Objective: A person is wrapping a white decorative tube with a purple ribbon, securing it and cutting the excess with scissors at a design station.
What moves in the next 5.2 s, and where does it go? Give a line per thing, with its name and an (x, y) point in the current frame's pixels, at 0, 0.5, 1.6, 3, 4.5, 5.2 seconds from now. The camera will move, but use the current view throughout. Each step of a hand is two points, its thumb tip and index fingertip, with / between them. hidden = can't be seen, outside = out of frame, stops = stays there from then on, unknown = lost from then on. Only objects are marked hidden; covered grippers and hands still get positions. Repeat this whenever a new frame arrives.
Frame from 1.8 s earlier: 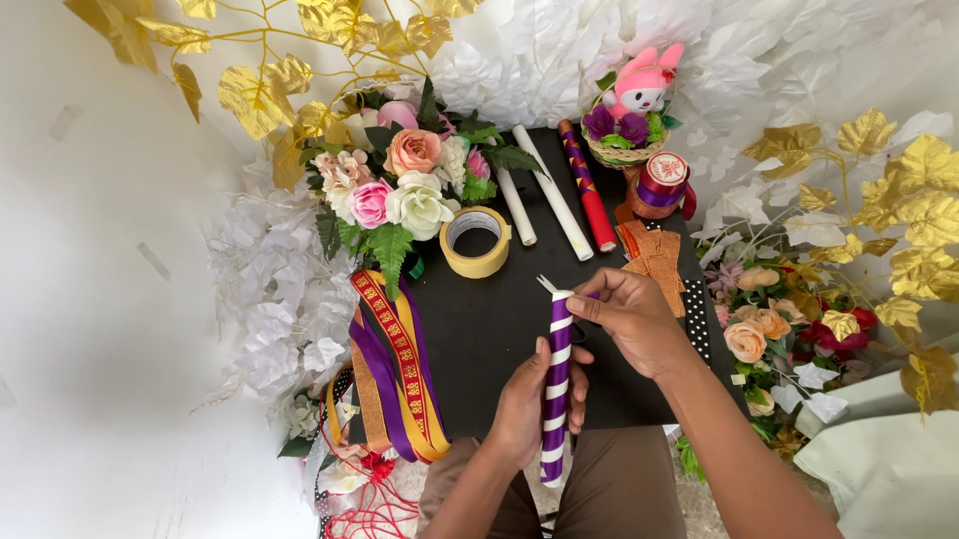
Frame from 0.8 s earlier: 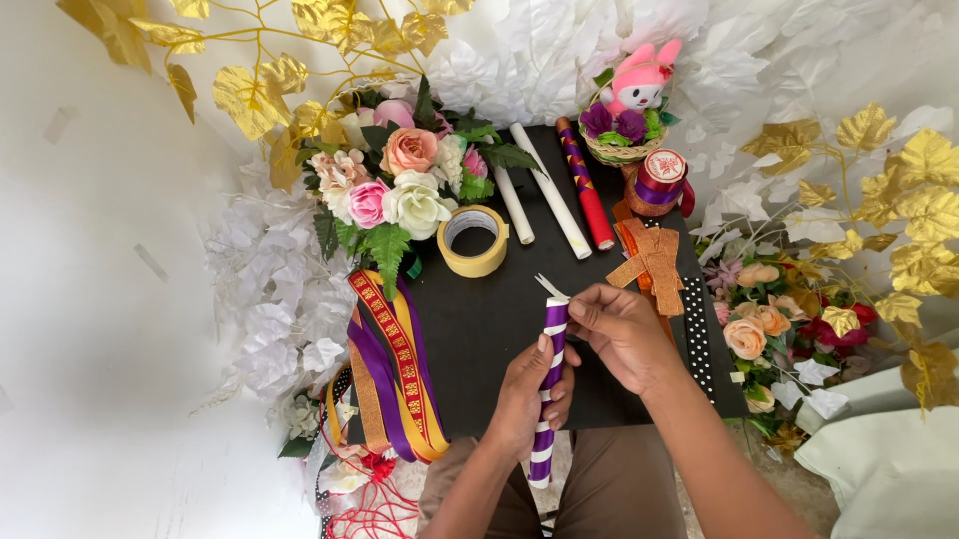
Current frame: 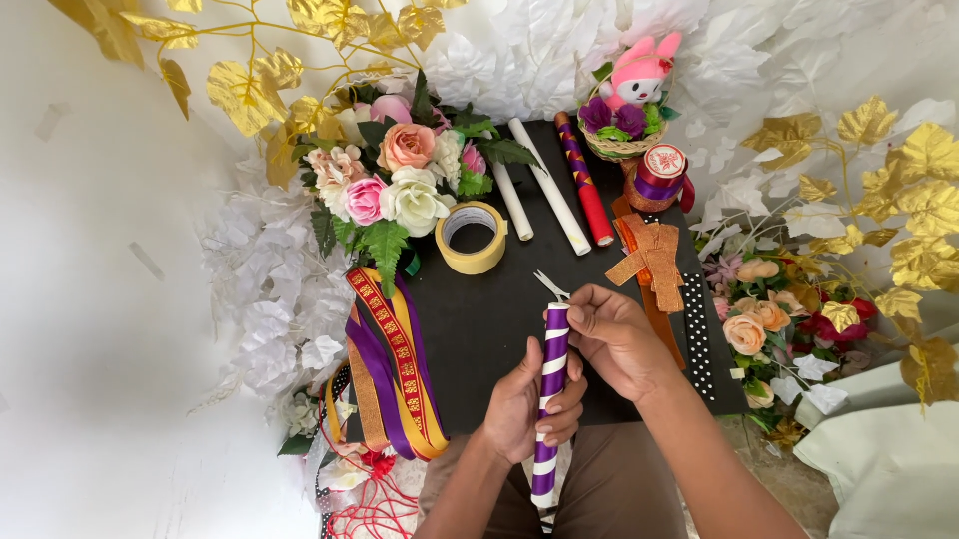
white decorative tube: (550, 401) (559, 384) (554, 386) (575, 332) (564, 346) (559, 355)
purple ribbon: (551, 392) (561, 378) (555, 380) (575, 329) (566, 341) (559, 349)
left hand: (532, 337)/(576, 380) (534, 331)/(592, 360) (539, 317)/(585, 364) (548, 387)/(587, 392) (545, 375)/(579, 396) (547, 364)/(578, 379)
right hand: (568, 312)/(570, 312) (579, 299)/(563, 283) (575, 307)/(560, 294) (604, 251)/(599, 243) (592, 262)/(586, 253) (577, 270)/(571, 260)

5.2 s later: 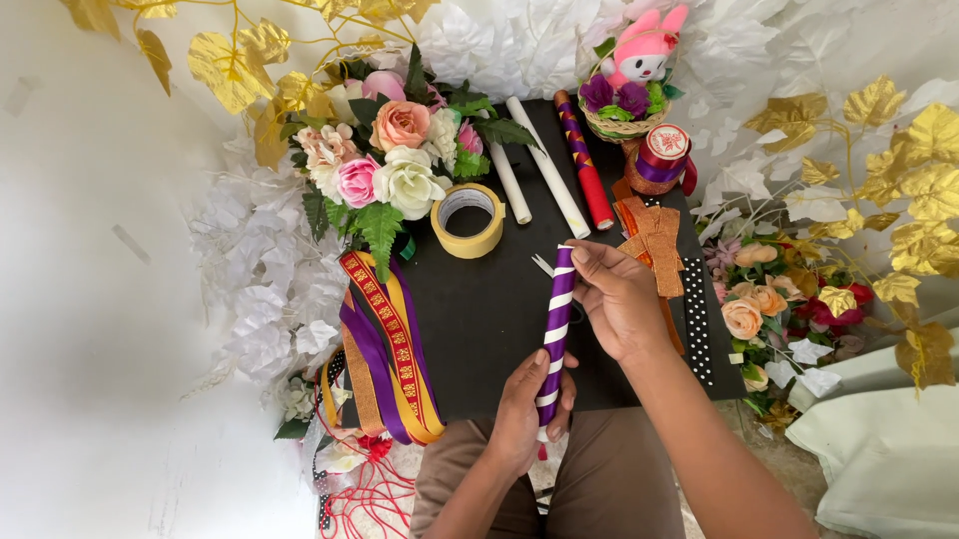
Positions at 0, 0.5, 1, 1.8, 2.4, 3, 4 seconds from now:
left hand: (544, 351)/(575, 366) (541, 350)/(581, 360) (535, 350)/(583, 350) (532, 341)/(564, 365) (528, 331)/(559, 359) (533, 333)/(554, 365) (531, 336)/(563, 361)
right hand: (576, 255)/(570, 244) (570, 261)/(564, 252) (567, 261)/(561, 252) (571, 280)/(560, 273) (545, 333)/(543, 328) (541, 336)/(539, 337) (549, 312)/(548, 316)

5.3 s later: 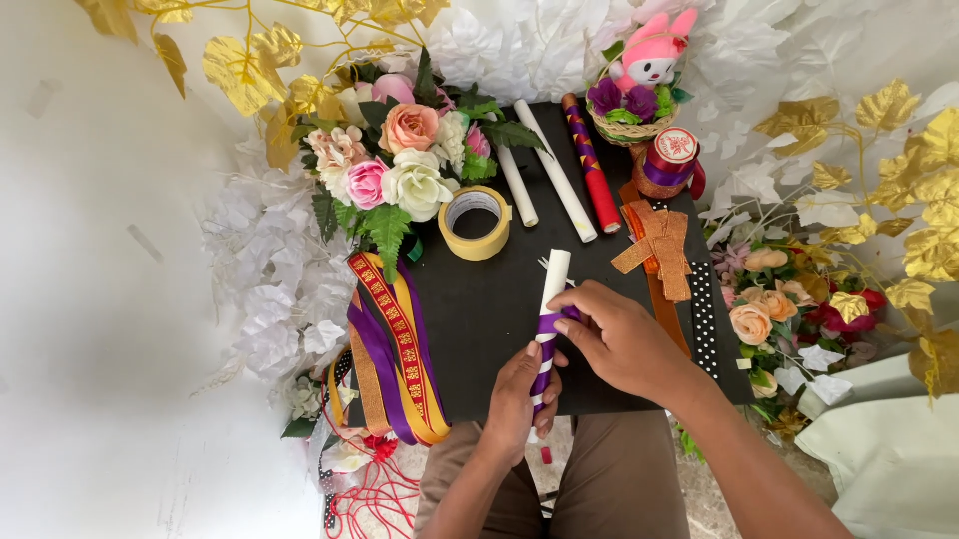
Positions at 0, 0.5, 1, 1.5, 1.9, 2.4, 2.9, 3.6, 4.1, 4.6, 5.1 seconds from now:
left hand: (535, 342)/(565, 366) (532, 342)/(562, 367) (529, 347)/(565, 368) (521, 341)/(570, 367) (510, 336)/(566, 368) (505, 339)/(564, 370) (509, 340)/(565, 368) (511, 344)/(570, 374) (524, 343)/(581, 348) (536, 341)/(571, 341) (524, 341)/(572, 341)
right hand: (561, 326)/(550, 312) (558, 327)/(578, 320) (558, 320)/(563, 330) (564, 317)/(571, 328) (563, 314)/(574, 324) (563, 313)/(574, 321) (563, 312)/(575, 319) (565, 315)/(572, 317) (565, 303)/(570, 302) (558, 306)/(565, 305) (552, 305)/(561, 311)

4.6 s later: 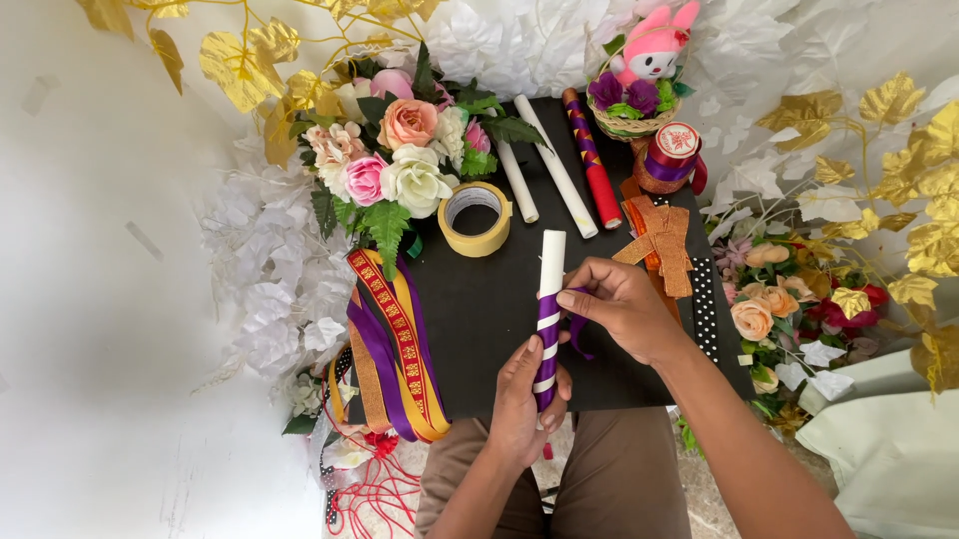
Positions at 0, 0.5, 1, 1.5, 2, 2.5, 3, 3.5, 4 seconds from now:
white decorative tube: (547, 328) (545, 328) (537, 332) (542, 340) (544, 343) (542, 345) (542, 344) (530, 353) (535, 359)
purple ribbon: (548, 338) (546, 337) (542, 320) (546, 334) (547, 339) (545, 340) (544, 346) (534, 351) (538, 356)
left hand: (536, 337)/(571, 337) (523, 337)/(571, 337) (540, 336)/(560, 352) (537, 335)/(568, 357) (534, 336)/(569, 364) (531, 336)/(567, 368) (520, 334)/(577, 359) (512, 320)/(547, 362) (511, 320)/(548, 369)
right hand: (558, 301)/(565, 301) (552, 301)/(561, 307) (540, 310)/(548, 314) (547, 310)/(553, 309) (549, 311)/(558, 311) (550, 309)/(560, 312) (547, 308)/(558, 310) (530, 320)/(540, 320) (539, 317)/(549, 316)

